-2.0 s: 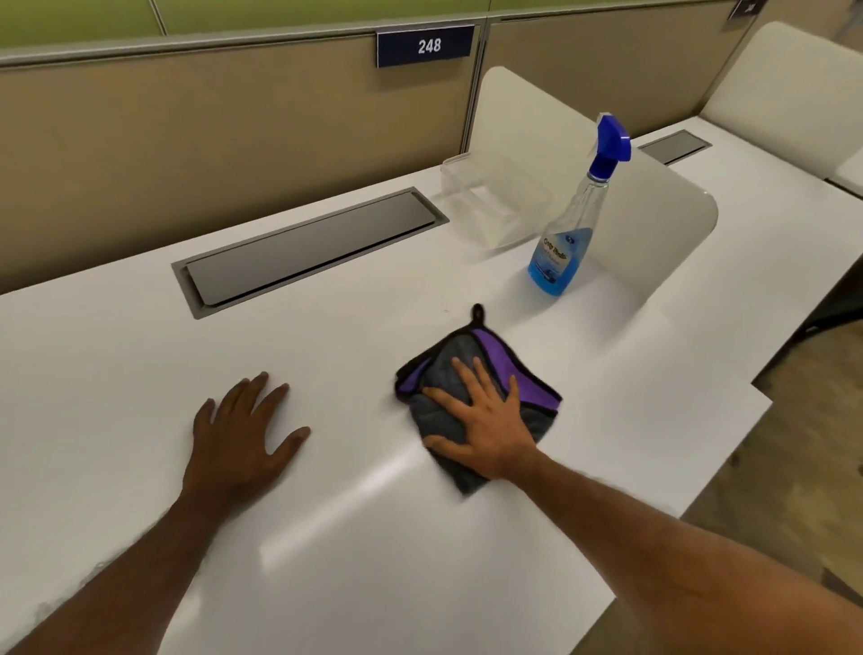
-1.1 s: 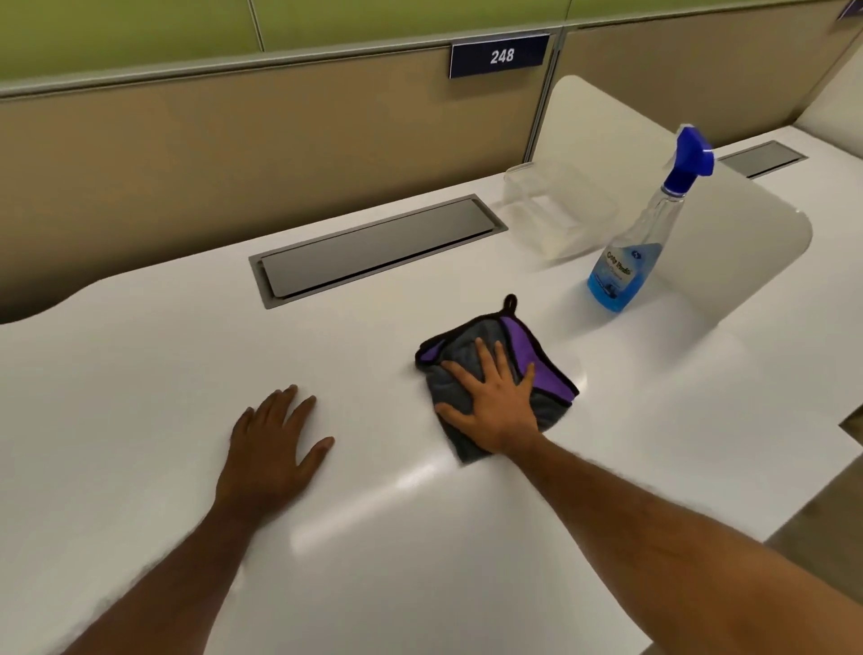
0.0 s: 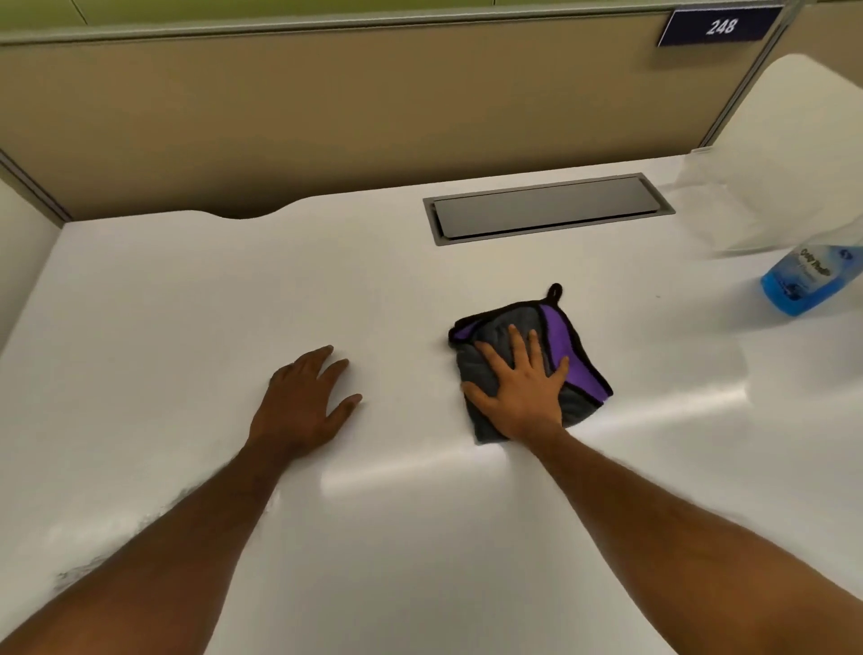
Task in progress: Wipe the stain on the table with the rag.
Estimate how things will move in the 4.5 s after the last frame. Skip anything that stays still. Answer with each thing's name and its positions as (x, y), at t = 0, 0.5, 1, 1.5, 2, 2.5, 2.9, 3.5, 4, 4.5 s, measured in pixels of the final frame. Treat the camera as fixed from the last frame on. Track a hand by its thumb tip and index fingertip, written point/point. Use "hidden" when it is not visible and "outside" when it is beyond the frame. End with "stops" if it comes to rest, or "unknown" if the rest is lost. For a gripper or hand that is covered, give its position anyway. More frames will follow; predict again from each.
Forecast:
gray and purple rag: (526, 370) (455, 369) (392, 355) (261, 427) (458, 371) (252, 467) (239, 499) (444, 453) stops
left hand: (353, 394)/(338, 366) (290, 416)/(279, 388) (211, 421)/(200, 394) (171, 431)/(163, 408) (132, 488)/(126, 456) (106, 520)/(105, 491) (104, 544)/(103, 512) (310, 460)/(305, 432) (389, 434)/(374, 412) (371, 397)/(355, 382)
right hand: (468, 384)/(483, 343) (405, 393)/(414, 348) (327, 370)/(353, 330) (209, 477)/(209, 423) (397, 383)/(420, 343) (175, 515)/(198, 457) (174, 557)/(180, 496) (382, 474)/(396, 421) (459, 424)/(464, 396) (466, 408)/(502, 382)

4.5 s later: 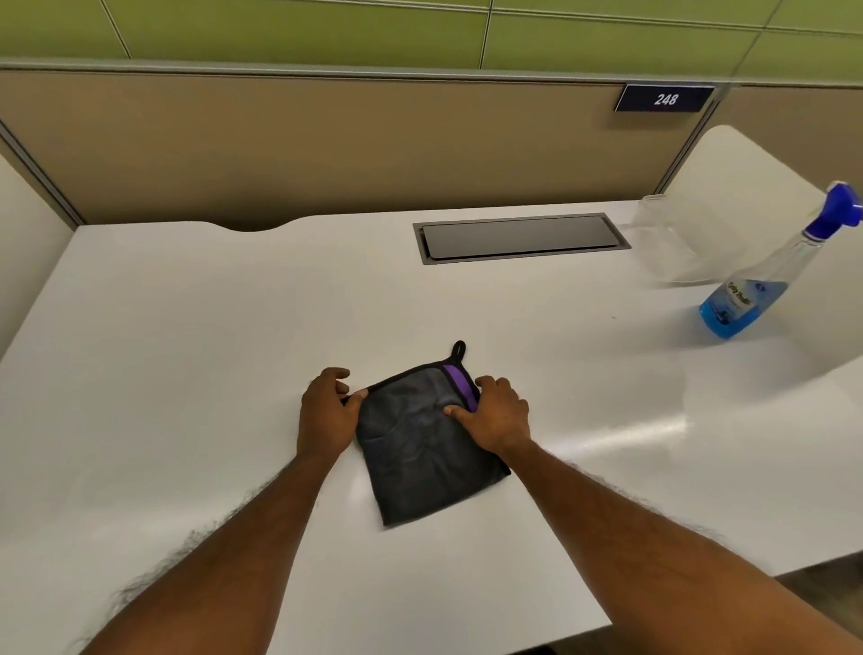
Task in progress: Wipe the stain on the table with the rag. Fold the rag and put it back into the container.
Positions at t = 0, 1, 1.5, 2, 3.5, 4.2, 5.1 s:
gray and purple rag: (429, 440) (450, 407) (518, 352) (599, 304) (729, 143) (701, 232) (700, 243)
left hand: (362, 391)/(349, 378) (407, 400)/(371, 354) (474, 352)/(481, 306) (562, 281)/(555, 276) (711, 125)/(702, 131) (706, 215)/(685, 219) (692, 226)/(685, 231)
right hand: (446, 403)/(478, 384) (496, 395)/(513, 349) (580, 358)/(584, 325) (668, 282)/(670, 267) (799, 116)/(789, 100) (741, 215)/(744, 193) (755, 238)/(761, 234)

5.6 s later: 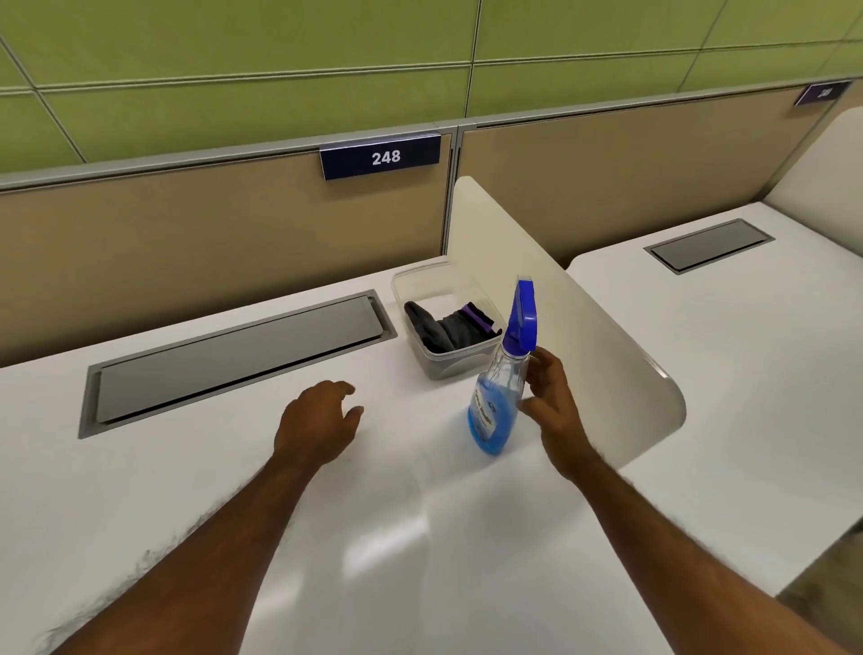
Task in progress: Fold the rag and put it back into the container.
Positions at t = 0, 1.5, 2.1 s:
blue spray bottle: (500, 388) (449, 247) (437, 261)
left hand: (357, 406)/(350, 388) (432, 330)/(412, 329) (429, 336)/(416, 337)
right hand: (514, 402)/(521, 356) (436, 232)/(443, 213) (430, 247)/(431, 228)

